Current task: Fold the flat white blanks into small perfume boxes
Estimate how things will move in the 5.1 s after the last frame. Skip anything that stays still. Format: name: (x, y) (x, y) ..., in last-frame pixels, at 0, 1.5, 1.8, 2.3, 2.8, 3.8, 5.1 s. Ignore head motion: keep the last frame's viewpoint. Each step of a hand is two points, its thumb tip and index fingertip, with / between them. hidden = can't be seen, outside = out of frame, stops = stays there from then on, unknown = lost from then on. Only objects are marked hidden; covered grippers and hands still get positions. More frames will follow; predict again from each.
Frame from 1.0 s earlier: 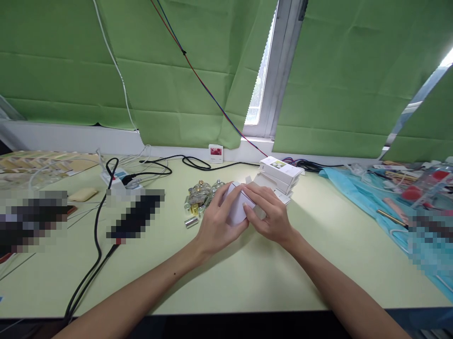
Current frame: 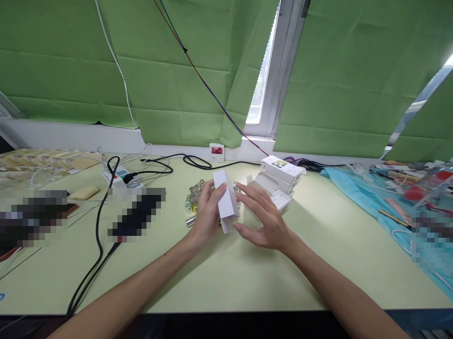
white folded cardboard insert: (226, 199) (232, 205) (236, 214) (231, 212) (229, 210) (228, 210) hidden
white perfume box with red picture: (255, 202) (257, 199) (259, 193) (255, 185) (248, 179) (251, 176) (247, 178)
left hand: (227, 183)/(225, 182) (234, 192)/(234, 187) (239, 199)/(240, 192) (232, 196)/(245, 190) (227, 191)/(244, 194) (226, 186)/(245, 190) unknown
right hand: (236, 223)/(234, 195) (262, 191)/(258, 186) (264, 190)/(260, 180) (259, 194)/(261, 170) (257, 197)/(254, 172) (258, 200)/(244, 181) (257, 203)/(240, 188)

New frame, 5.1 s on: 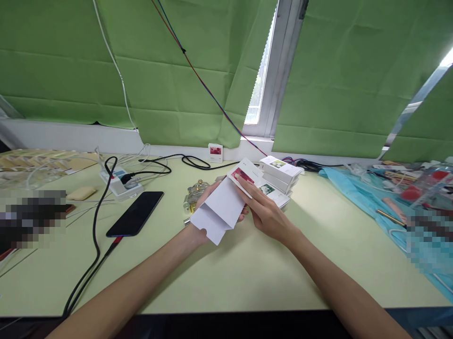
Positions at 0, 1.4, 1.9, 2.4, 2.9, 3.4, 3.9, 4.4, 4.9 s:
white folded cardboard insert: hidden (219, 201) (222, 195) (228, 188) (231, 186) (231, 186) (229, 187) stops
white perfume box with red picture: (244, 178) (244, 180) (242, 180) (242, 179) (241, 179) (241, 180) (240, 182) (238, 183) (236, 185)
right hand: (255, 203)/(237, 188) (251, 201)/(242, 179) (250, 200)/(247, 177) (251, 199)/(249, 174) (250, 200)/(248, 175) (249, 200)/(246, 176) (248, 202)/(244, 179) (247, 203)/(242, 179) (246, 204)/(240, 180)

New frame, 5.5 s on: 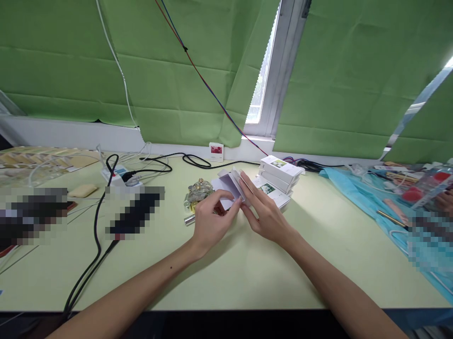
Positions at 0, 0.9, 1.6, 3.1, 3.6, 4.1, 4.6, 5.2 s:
white folded cardboard insert: (228, 187) (228, 187) (228, 188) (228, 189) (228, 189) (231, 190) (234, 193) (239, 196)
white perfume box with red picture: (236, 184) (236, 184) (235, 184) (234, 185) (234, 184) (236, 185) (241, 186) (246, 188)
left hand: (238, 200)/(234, 203) (237, 200)/(234, 203) (238, 200)/(234, 204) (238, 201)/(235, 203) (238, 201)/(235, 204) (236, 199)/(237, 206) (243, 205)/(240, 198) (247, 206)/(237, 189)
right hand: (246, 205)/(240, 180) (244, 205)/(240, 180) (245, 206)/(239, 181) (244, 209)/(239, 183) (244, 209)/(239, 183) (245, 207)/(243, 183) (251, 202)/(247, 182) (257, 201)/(254, 177)

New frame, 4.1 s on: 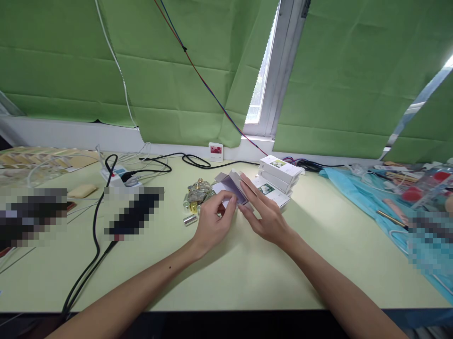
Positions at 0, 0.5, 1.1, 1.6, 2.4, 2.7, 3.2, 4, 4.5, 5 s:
white folded cardboard insert: (230, 190) (233, 193) (238, 196) (243, 203) stops
white perfume box with red picture: (236, 186) (240, 186) (245, 188) (250, 194) (249, 204) (249, 205) (248, 205) (248, 204) (247, 204) (242, 205)
left hand: (235, 199)/(236, 206) (242, 206)/(239, 198) (246, 206)/(237, 189) (248, 209)/(242, 196) (249, 210)/(242, 204) (248, 211)/(242, 205) (248, 212)/(241, 208) (249, 213)/(241, 212) (248, 212)/(240, 209) (250, 218)/(239, 208)
right hand: (244, 207)/(242, 183) (250, 202)/(246, 183) (256, 201)/(253, 177) (263, 202)/(255, 180) (261, 199)/(250, 185) (262, 199)/(251, 187) (260, 201)/(253, 191) (262, 201)/(254, 193) (260, 196)/(256, 188) (250, 196)/(248, 202)

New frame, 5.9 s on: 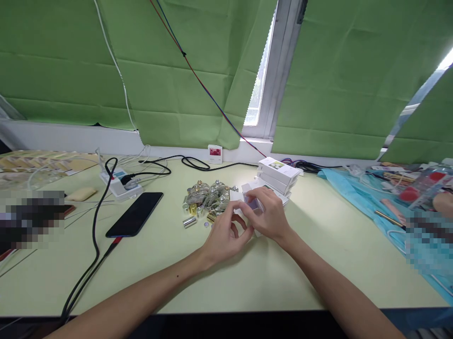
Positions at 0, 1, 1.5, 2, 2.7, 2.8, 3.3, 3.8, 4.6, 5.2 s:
left hand: (252, 226)/(247, 209) (253, 242)/(258, 245) (253, 248)/(258, 254) (254, 247)/(258, 252) (252, 251)/(254, 258) (252, 251)/(253, 260) (259, 266)/(252, 271) (242, 219)/(239, 229) (207, 188)/(203, 185) (207, 186)/(204, 186)
right hand: (242, 201)/(247, 205) (256, 187)/(252, 193) (246, 197)/(248, 192) (255, 200)/(248, 197) (254, 195)/(253, 187) (254, 199)/(253, 192) (233, 217)/(227, 220) (231, 229)/(229, 235) (222, 227)/(225, 236) (222, 227)/(225, 237)

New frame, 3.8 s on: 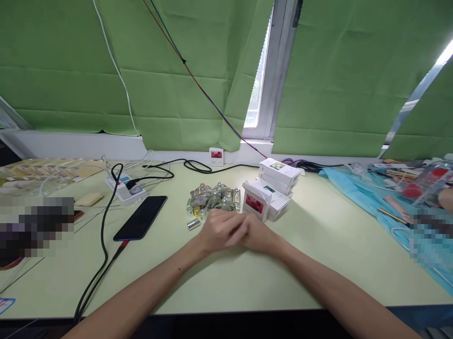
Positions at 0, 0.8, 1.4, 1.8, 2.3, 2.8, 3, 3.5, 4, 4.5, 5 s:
clear glass perfume bottle with pink pattern: (203, 190) (203, 190) (203, 190) (204, 189) (207, 171) (219, 188) (217, 199) (221, 224) (230, 228) (235, 226) (237, 221)
left hand: (244, 220)/(242, 230) (210, 190)/(206, 188) (210, 189)/(206, 189) (208, 183)/(206, 185) (207, 164)/(206, 162) (221, 176)/(218, 178) (221, 185)/(216, 187) (227, 209)/(224, 213) (233, 213)/(232, 218) (237, 209)/(238, 214) (234, 189)/(224, 194)
right hand: (234, 230)/(232, 236) (226, 228)/(228, 237) (225, 228)/(228, 238) (225, 229)/(228, 238) (226, 229)/(225, 231) (228, 228)/(223, 217) (229, 228)/(224, 215) (231, 231)/(225, 213) (240, 224)/(228, 203) (246, 219)/(235, 214) (235, 210)/(235, 197)

